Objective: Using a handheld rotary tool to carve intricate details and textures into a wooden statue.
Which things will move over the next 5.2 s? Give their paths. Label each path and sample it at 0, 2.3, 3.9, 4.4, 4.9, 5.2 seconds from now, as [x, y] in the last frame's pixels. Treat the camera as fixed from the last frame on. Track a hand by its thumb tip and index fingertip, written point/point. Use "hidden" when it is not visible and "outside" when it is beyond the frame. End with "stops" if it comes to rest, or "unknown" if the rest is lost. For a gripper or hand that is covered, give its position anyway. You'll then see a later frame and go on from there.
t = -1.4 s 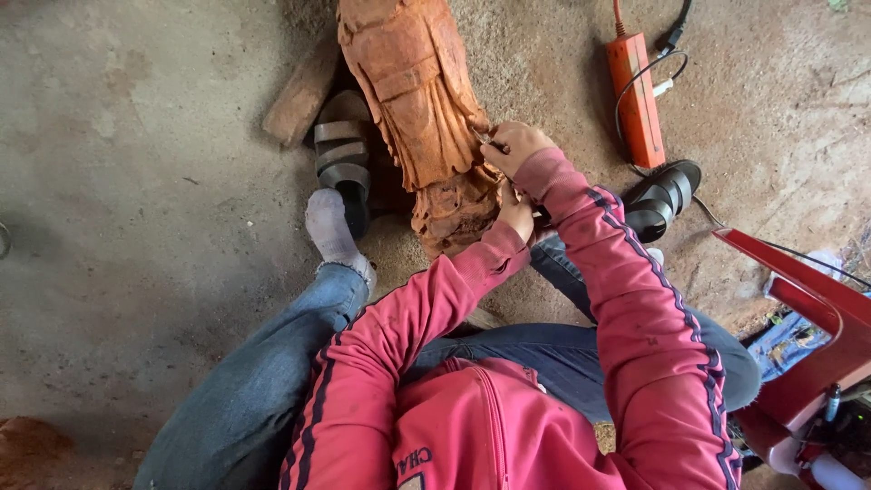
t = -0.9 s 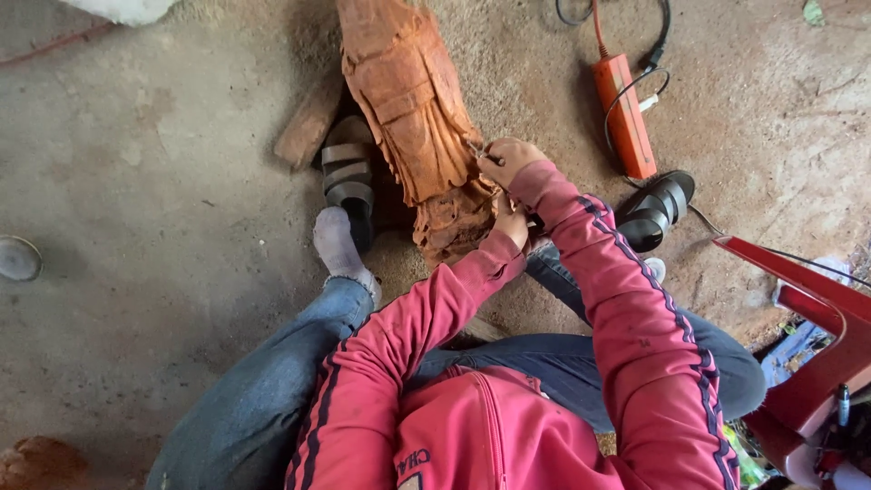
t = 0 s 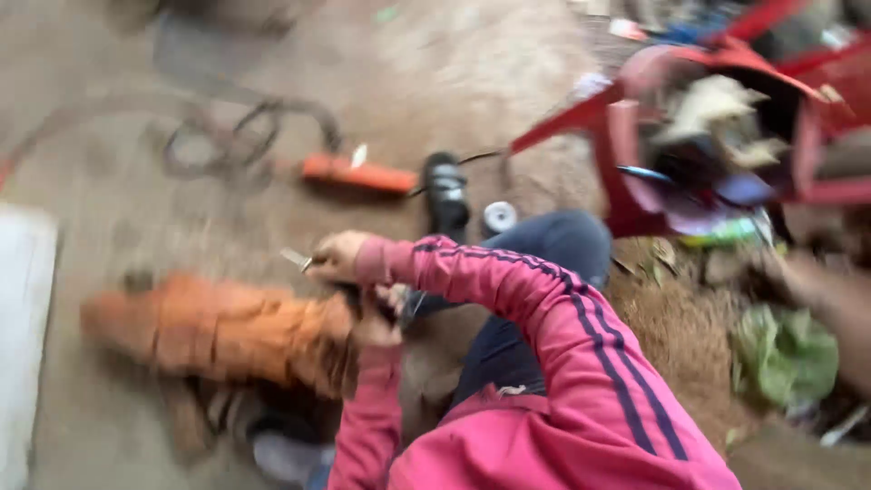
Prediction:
black handheld rotary tool with coiled cord: [331, 274] [247, 348] [446, 407] [413, 388] [389, 350] [374, 345]
left hand: [367, 281]/[386, 291] [290, 359]/[278, 352] unknown

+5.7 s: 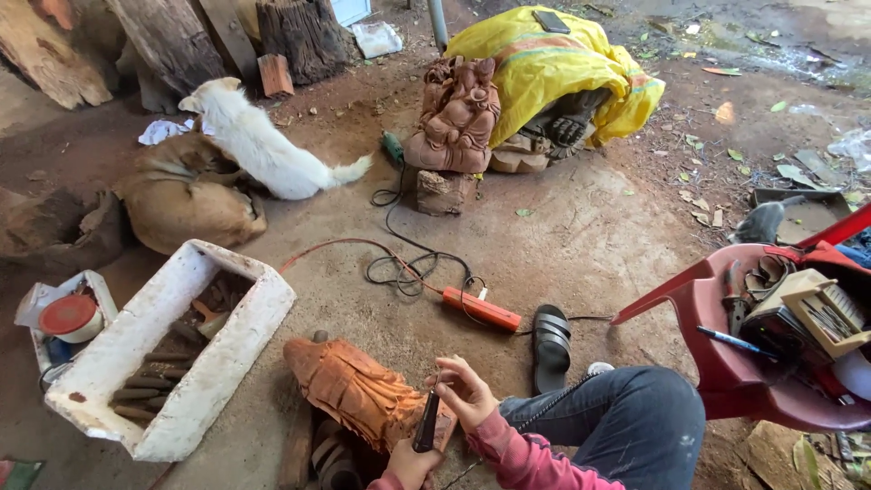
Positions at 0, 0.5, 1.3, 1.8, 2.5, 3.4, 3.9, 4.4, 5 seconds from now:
black handheld rotary tool with coiled cord: [427, 421] [426, 418] [439, 418] [454, 449] [420, 436] [440, 439] [439, 437] [440, 444] [436, 444]
right hand: [438, 392]/[437, 362] [439, 386]/[434, 368] [411, 446]/[396, 450] outside [720, 300]/[736, 287] [794, 351]/[818, 354] [787, 356]/[814, 363] [796, 361]/[818, 367] [803, 351]/[819, 380]

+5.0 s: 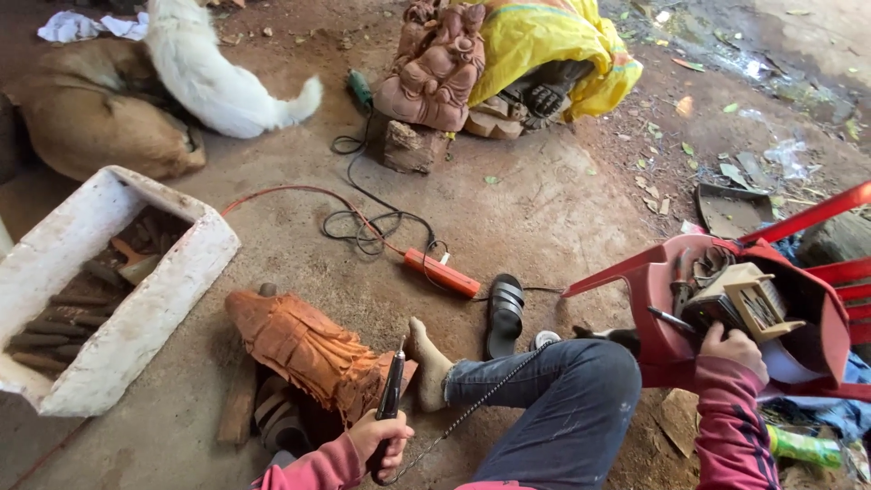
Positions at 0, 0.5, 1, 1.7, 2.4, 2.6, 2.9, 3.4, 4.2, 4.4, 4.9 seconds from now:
black handheld rotary tool with coiled cord: [389, 400] [390, 399] [390, 398] [391, 397] [376, 409] [366, 410] [350, 428] [343, 425] [340, 414] stops
left hand: [408, 429]/[388, 433] [408, 428]/[391, 430] [407, 426]/[389, 430] [409, 425]/[392, 428] [402, 432]/[383, 452] [392, 430]/[377, 447] [373, 447]/[368, 460] [345, 423]/[346, 442] [331, 416]/[332, 401] [332, 416]/[333, 401] [336, 411]/[334, 397]
right hand: [721, 324]/[727, 349] [718, 325]/[729, 348] [720, 325]/[726, 354] [724, 320]/[737, 347] [509, 362]/[522, 370] [412, 400]/[414, 406] [356, 421]/[351, 428] [338, 412]/[339, 425] [349, 407]/[347, 416] stops

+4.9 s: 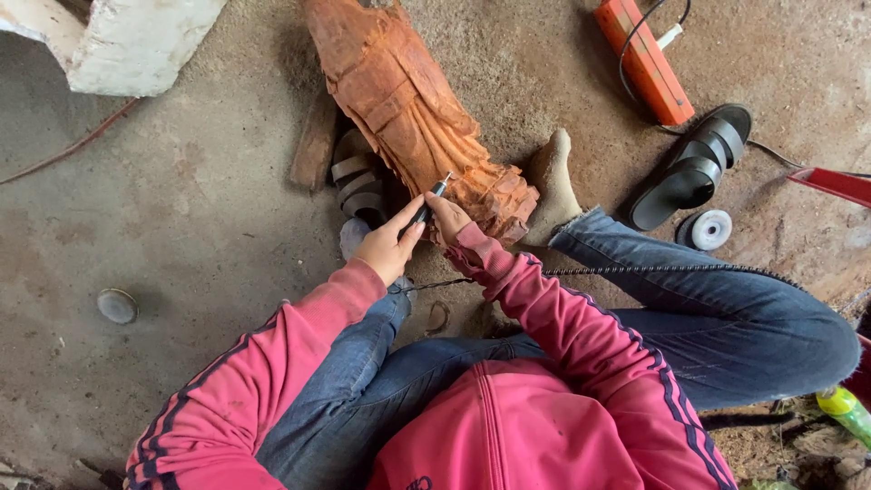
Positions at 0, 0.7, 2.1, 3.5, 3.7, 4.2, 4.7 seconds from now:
right hand: [433, 195]/[426, 202] [420, 193]/[419, 201] [432, 191]/[423, 203] [416, 191]/[424, 197] [417, 194]/[418, 202] [431, 190]/[421, 200] [435, 190]/[423, 200]

